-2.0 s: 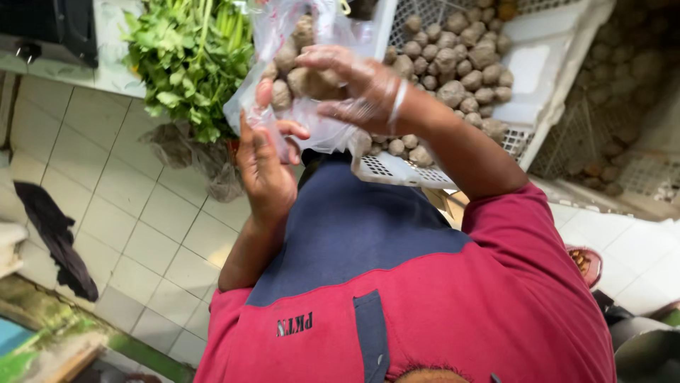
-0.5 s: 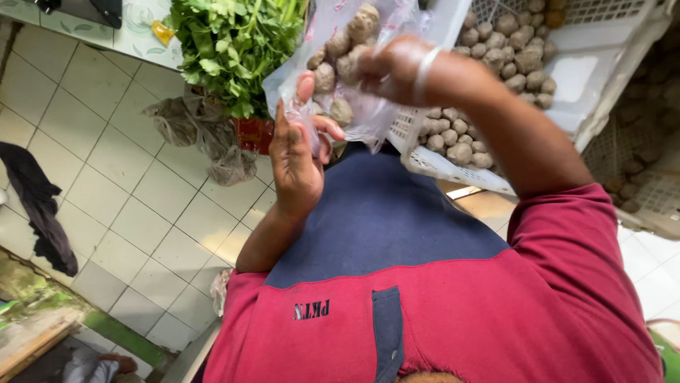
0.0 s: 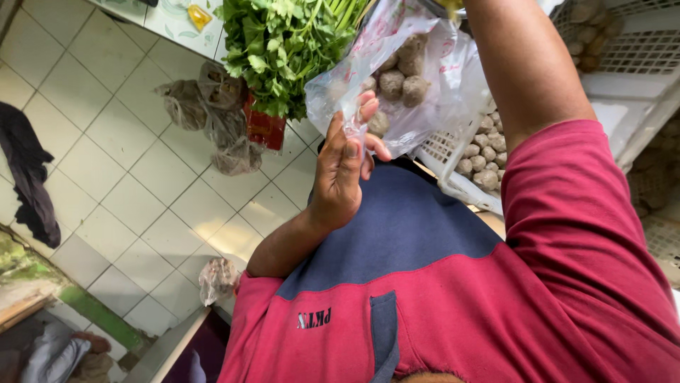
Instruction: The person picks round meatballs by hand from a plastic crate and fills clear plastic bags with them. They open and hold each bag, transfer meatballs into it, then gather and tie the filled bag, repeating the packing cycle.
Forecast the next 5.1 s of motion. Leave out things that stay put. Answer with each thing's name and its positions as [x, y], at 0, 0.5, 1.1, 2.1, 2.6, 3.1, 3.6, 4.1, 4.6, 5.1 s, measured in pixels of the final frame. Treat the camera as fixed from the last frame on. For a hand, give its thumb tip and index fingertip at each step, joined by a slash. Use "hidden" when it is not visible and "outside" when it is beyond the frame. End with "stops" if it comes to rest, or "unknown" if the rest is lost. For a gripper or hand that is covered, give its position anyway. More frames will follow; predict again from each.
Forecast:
clear plastic bag with red print, holding meatballs: [393, 83] [384, 80] [369, 76] [377, 62] [380, 99] [362, 91] [366, 86] [378, 87] [366, 88] [371, 93]
left hand: [349, 145]/[363, 104] [332, 139]/[357, 107] [317, 126]/[332, 87] [321, 132]/[352, 103] [324, 150]/[354, 120] [300, 146]/[326, 110] [310, 150]/[335, 117] [329, 153]/[358, 125] [315, 150]/[344, 122] [332, 164]/[363, 137]

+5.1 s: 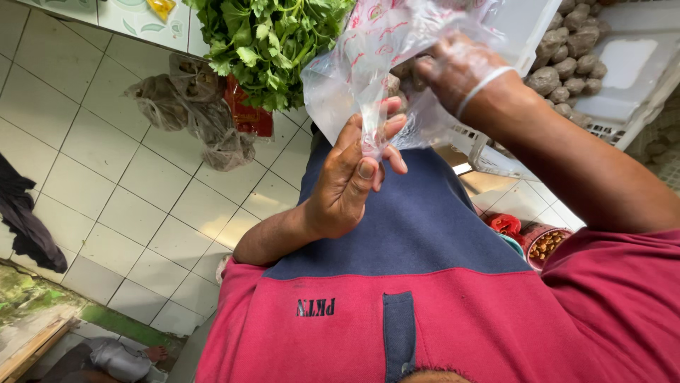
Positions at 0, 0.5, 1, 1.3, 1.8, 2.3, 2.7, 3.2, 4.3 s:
clear plastic bag with red print, holding meatballs: [388, 66] [390, 71] [374, 71] [375, 82] [373, 80] [379, 74] [363, 52] [335, 31] hidden
left hand: [368, 163]/[396, 125] [368, 152]/[396, 121] [350, 165]/[377, 129] [344, 173]/[370, 137] [341, 173]/[363, 138] [329, 149]/[343, 100] [452, 70]/[435, 5] [440, 20]/[437, 15] unknown
right hand: [435, 83]/[418, 73] [447, 66]/[449, 62] [419, 82]/[428, 68] [409, 86]/[409, 74] [413, 87]/[395, 76] [461, 73]/[460, 67] [581, 158]/[604, 151] [578, 154]/[595, 151] [551, 119]/[562, 108]

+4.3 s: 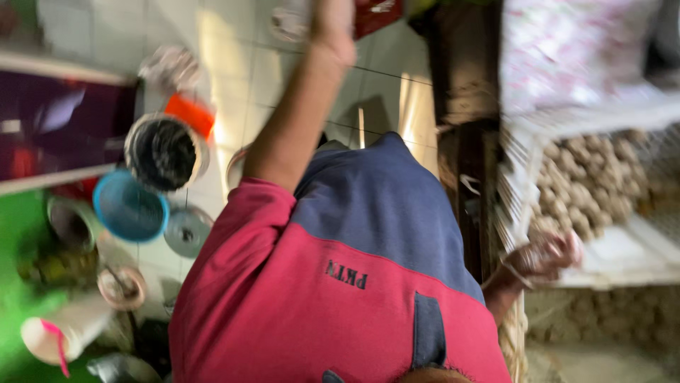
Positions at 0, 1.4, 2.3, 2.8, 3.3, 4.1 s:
clear plastic bag with red print, holding meatballs: hidden [231, 100] [208, 80] stops
right hand: [556, 232]/[572, 233] [370, 188]/[382, 190] [364, 199]/[372, 197] [387, 267]/[392, 266] [425, 287]/[422, 284] [513, 212]/[525, 214]

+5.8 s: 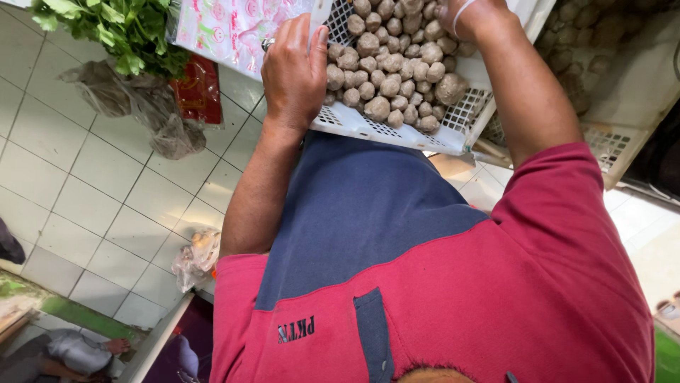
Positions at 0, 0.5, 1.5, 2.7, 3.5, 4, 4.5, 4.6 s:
left hand: [322, 29]/[312, 18] [319, 25]/[310, 18] [263, 49]/[266, 43] [237, 274]/[217, 291] [276, 260]/[285, 261] [254, 291]/[260, 294] [197, 276]/[208, 289] [184, 268]/[198, 288]

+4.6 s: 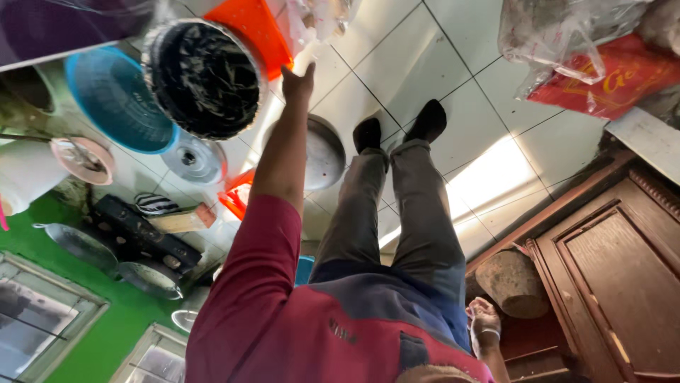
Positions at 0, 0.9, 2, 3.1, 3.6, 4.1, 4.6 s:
clear plastic bag with red print, holding meatballs: [321, 18] [434, 130] outside outside outside outside outside
left hand: [323, 42]/[270, 46] [406, 236]/[422, 195] outside outside outside outside outside
right hand: [468, 288]/[471, 285] [456, 325]/[459, 319] outside outside outside outside outside

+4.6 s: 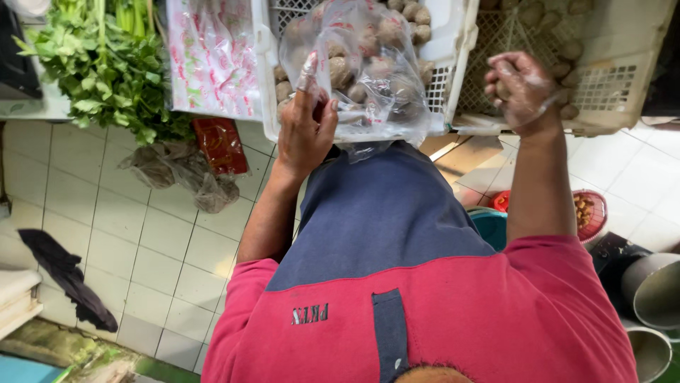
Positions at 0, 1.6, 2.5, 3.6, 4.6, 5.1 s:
left hand: [333, 104]/[309, 55] [327, 110]/[301, 63] [322, 110]/[300, 62] [311, 118]/[288, 74] [313, 114]/[288, 72] [309, 117]/[283, 76]
right hand: [500, 65]/[495, 63] [470, 26]/[468, 13] outside [519, 19]/[523, 15] unknown

